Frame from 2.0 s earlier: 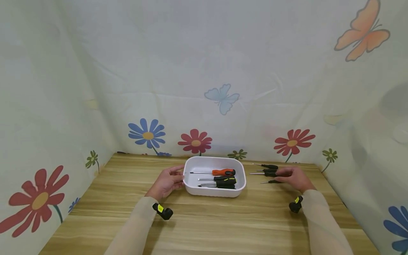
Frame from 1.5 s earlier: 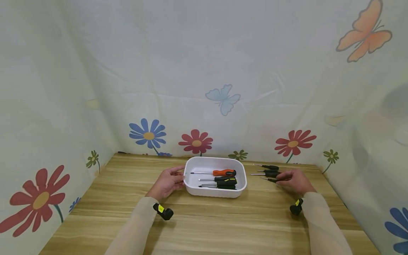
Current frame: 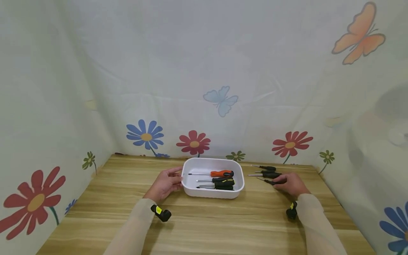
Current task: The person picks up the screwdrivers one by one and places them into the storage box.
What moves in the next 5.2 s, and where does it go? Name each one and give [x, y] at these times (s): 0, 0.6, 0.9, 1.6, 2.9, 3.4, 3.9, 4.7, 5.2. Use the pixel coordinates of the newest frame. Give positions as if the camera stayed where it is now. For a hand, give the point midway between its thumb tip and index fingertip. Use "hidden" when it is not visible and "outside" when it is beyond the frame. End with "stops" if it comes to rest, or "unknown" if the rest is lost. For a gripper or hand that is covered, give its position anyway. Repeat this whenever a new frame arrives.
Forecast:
small black precision screwdriver: [268, 181] [268, 182] [268, 182] [266, 178] [242, 169] [232, 170] [226, 171] [220, 174] [219, 176]
right hand: [267, 183] [267, 183] [267, 183] [266, 180] [243, 169] [233, 169] [227, 170] [220, 173] [221, 175]

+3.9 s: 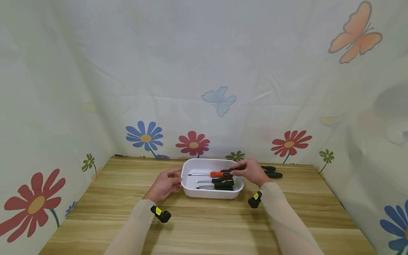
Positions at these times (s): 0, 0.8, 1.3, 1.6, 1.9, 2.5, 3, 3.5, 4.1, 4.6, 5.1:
small black precision screwdriver: [225, 171] [219, 174] [219, 176] stops
right hand: [226, 170] [219, 174] [220, 175] [220, 175] [221, 175] [221, 175] [223, 172] [227, 167] [238, 164] [251, 162] [261, 165]

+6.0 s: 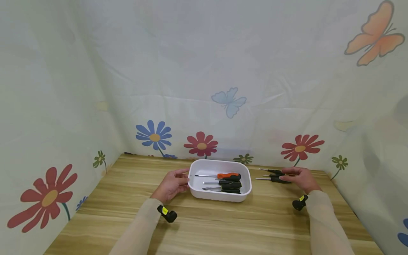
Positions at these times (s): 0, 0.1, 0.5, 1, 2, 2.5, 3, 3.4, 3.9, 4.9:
large black-handled screwdriver: [273, 179] [273, 179] [273, 178] [273, 179] [273, 178] [274, 179] [273, 179] [272, 179] [270, 177] [263, 180]
right hand: [275, 172] [274, 173] [273, 175] [273, 177] [273, 181] [273, 180] [272, 181] [272, 181] [271, 179] [263, 181]

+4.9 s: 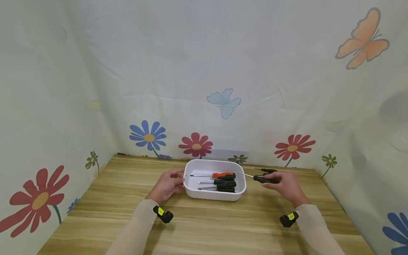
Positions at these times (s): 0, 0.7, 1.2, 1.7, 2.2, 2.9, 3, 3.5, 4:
large black-handled screwdriver: [258, 178] [242, 174] [234, 170] [228, 167] [223, 167] [220, 172] [220, 173] [220, 175] [219, 178]
right hand: [257, 180] [242, 175] [235, 171] [229, 168] [224, 167] [221, 171] [221, 171] [220, 174] [220, 176]

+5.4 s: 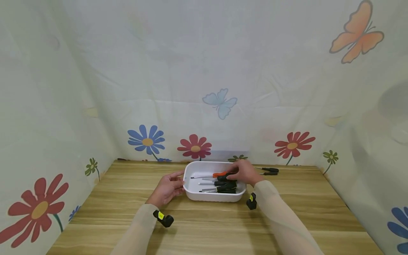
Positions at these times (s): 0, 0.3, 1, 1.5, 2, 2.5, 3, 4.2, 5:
right hand: [222, 174] [225, 171] [237, 166] [252, 164] [262, 166] [267, 169] [265, 172] [264, 174] [263, 176]

